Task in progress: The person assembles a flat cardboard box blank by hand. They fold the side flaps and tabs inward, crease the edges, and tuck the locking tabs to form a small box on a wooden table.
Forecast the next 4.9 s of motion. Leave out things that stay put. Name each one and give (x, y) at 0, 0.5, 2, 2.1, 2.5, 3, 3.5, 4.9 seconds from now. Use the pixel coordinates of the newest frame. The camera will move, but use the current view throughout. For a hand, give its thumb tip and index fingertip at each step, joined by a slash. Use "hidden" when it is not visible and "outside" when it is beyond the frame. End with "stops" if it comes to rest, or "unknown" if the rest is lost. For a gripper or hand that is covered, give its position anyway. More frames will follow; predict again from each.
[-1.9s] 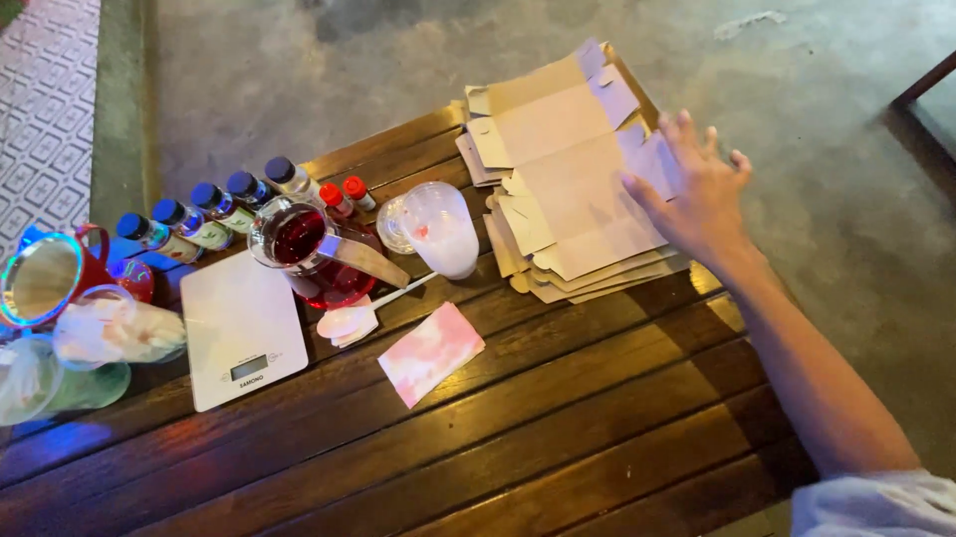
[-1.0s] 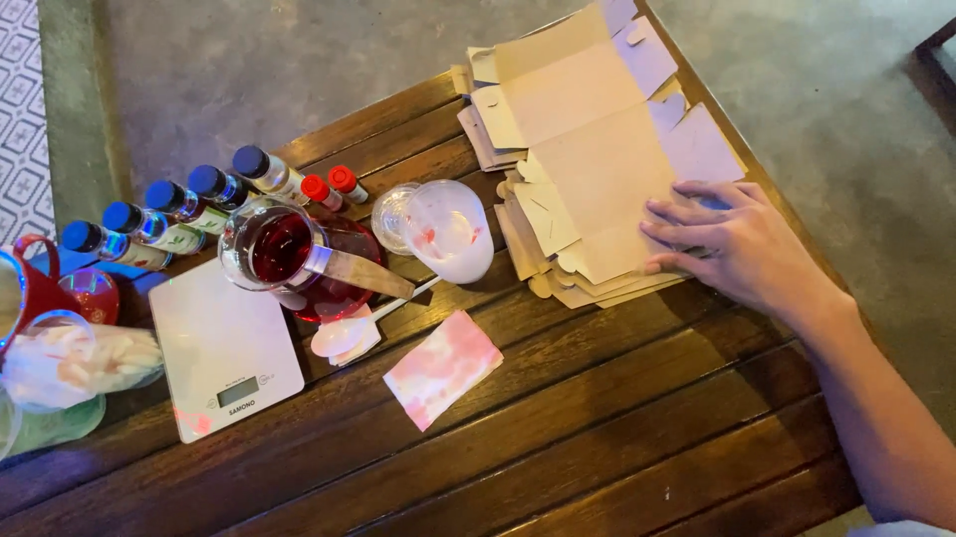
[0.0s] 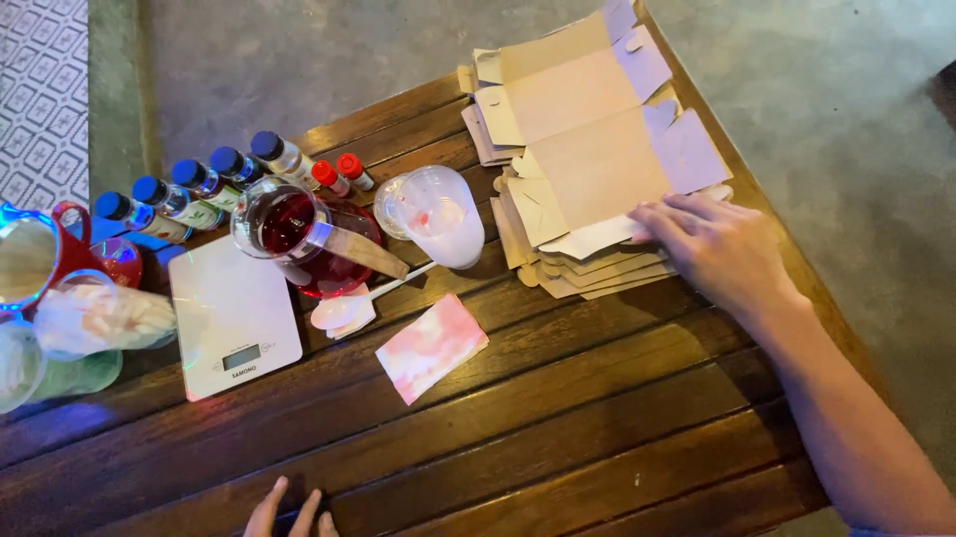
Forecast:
flat brown cardboard box blank: (600, 131) (596, 121) (596, 124) (595, 126) (598, 123) (605, 116) (638, 83) (534, 495)
left hand: (318, 511)/(315, 493) (324, 508)/(313, 489) (643, 261)/(622, 256) (641, 222)/(616, 209) (594, 215)/(557, 177) (543, 134)/(514, 109) (607, 146)/(551, 110) outside/(395, 531)
right hand: (660, 232)/(636, 216) (681, 233)/(628, 209) (680, 213)/(653, 205) (677, 215)/(650, 207) (681, 217)/(649, 206) (681, 210)/(649, 197) (725, 170)/(715, 158) (693, 517)/(687, 491)

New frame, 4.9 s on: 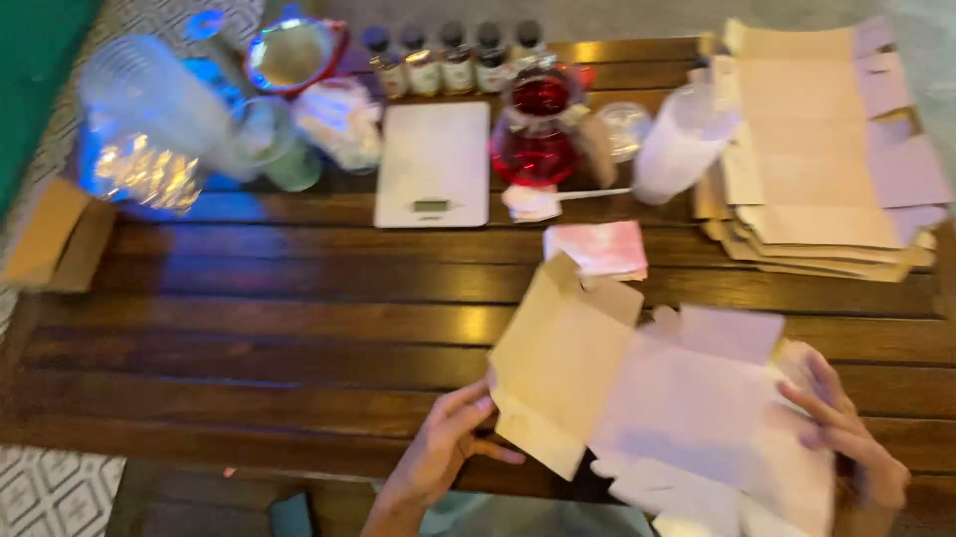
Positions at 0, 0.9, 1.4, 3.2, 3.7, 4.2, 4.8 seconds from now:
flat brown cardboard box blank: (657, 403) (446, 390) (438, 391) (407, 357) stops
pink-stained folded napkin: (596, 249) (566, 250) (556, 252) stops
left hand: (491, 402)/(520, 386) (421, 441)/(416, 418) (451, 453)/(432, 395) unknown
right hand: (825, 461)/(811, 447) (575, 297)/(573, 260) (569, 298)/(561, 260) (484, 469)/(486, 393) (476, 468)/(482, 402) (466, 485)/(480, 437) (504, 445)/(499, 441)

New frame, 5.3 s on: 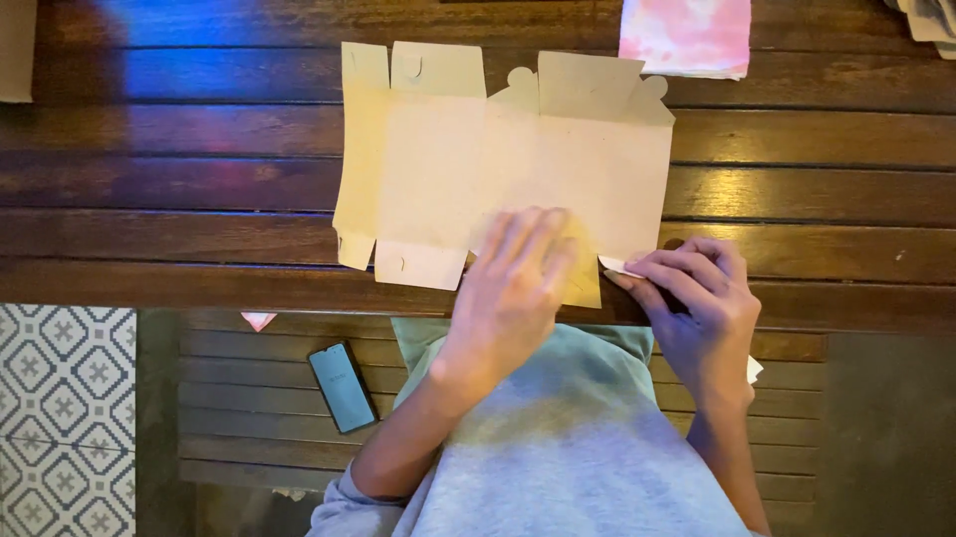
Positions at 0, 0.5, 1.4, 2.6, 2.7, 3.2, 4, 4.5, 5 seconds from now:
flat brown cardboard box blank: (503, 172) (481, 186) (486, 187) (401, 173) (398, 168) (418, 173) (408, 157) (418, 149) (415, 141)
left hand: (561, 266)/(562, 249) (556, 272)/(573, 253) (562, 272)/(578, 247) (537, 168)/(500, 150) (534, 162)/(500, 147) (509, 96)/(475, 155) (526, 106)/(477, 130) (532, 138)/(523, 119) (539, 123)/(552, 120)
right hand: (622, 270)/(633, 265) (626, 261)/(630, 266) (625, 244)/(627, 248) (574, 169)/(570, 159) (574, 167)/(570, 156) (567, 167)/(571, 158) (578, 156)/(577, 152) (588, 141)/(585, 130) (579, 139)/(575, 125)

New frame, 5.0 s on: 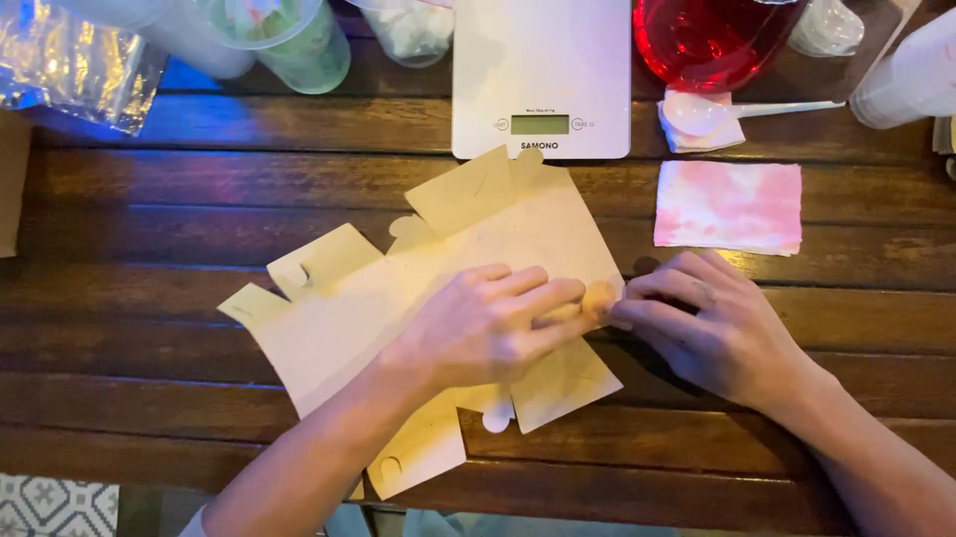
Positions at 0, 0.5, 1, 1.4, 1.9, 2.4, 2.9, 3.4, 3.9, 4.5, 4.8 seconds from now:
flat brown cardboard box blank: (433, 321) (436, 324) (454, 335) (450, 321) (440, 333) (443, 336) (445, 332) (454, 361) (458, 377) (452, 347) (451, 344)
left hand: (574, 311)/(590, 313) (580, 329)/(587, 326) (597, 327)/(593, 322) (592, 329)/(605, 317) (559, 327)/(604, 313) (560, 326)/(598, 317) (564, 357)/(601, 316) (579, 336)/(605, 309) (584, 320)/(606, 308) (563, 317)/(595, 295) (563, 318)/(592, 293)
right hand: (617, 320)/(613, 307) (608, 355)/(611, 327) (620, 343)/(624, 325) (632, 336)/(622, 320) (630, 339)/(606, 321) (633, 354)/(605, 331) (646, 343)/(636, 335) (642, 337)/(633, 313) (639, 331)/(632, 305) (609, 355)/(609, 303) (618, 340)/(620, 293)

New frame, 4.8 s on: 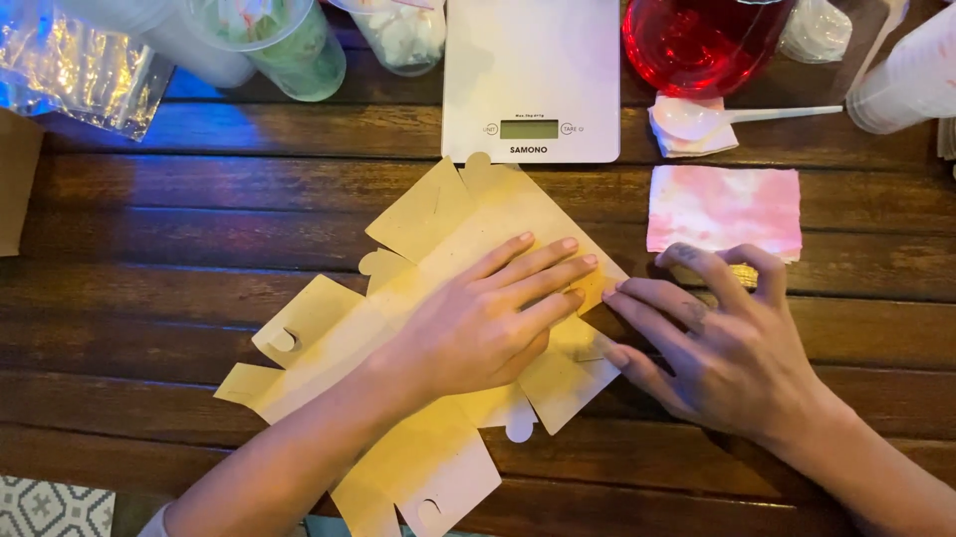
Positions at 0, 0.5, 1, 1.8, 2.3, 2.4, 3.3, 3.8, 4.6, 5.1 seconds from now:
right hand: (606, 344)/(608, 296) (597, 351)/(600, 304) (600, 355)/(609, 299) (609, 331)/(613, 289) (601, 342)/(612, 291) (598, 350)/(610, 299) (594, 345)/(596, 314) (580, 359)/(583, 329) (608, 310)/(610, 298) (593, 314)/(603, 318)

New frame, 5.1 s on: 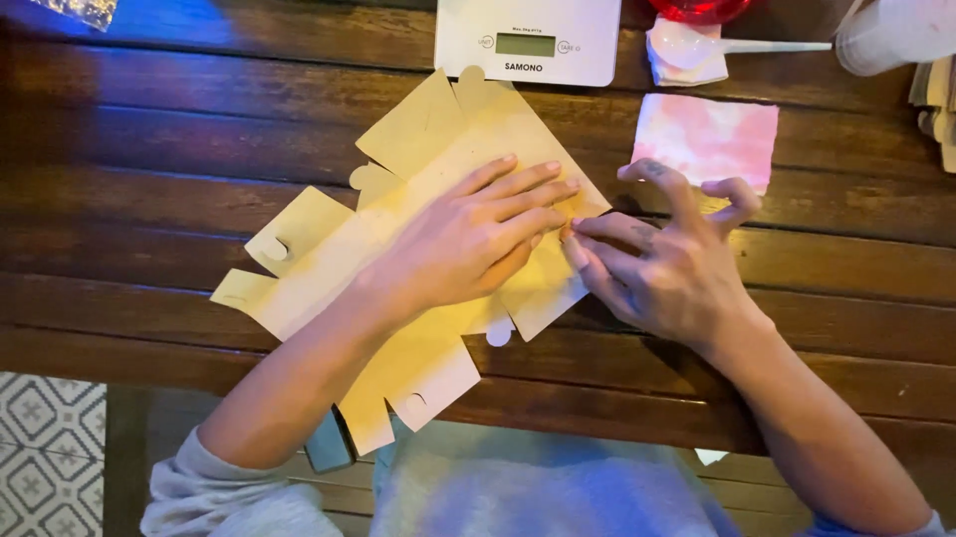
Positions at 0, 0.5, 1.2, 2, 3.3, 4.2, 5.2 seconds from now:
flat brown cardboard box blank: (418, 254) (418, 264) (418, 271) stops
left hand: (539, 239)/(566, 220) (540, 243)/(567, 217) (541, 239)/(566, 216) (519, 246)/(570, 219) stops
right hand: (573, 237)/(582, 242) (563, 249)/(578, 259) (590, 237)/(588, 241) (589, 286)/(573, 228) (562, 290)/(562, 242) (577, 271)/(570, 239) (604, 247)/(592, 222)

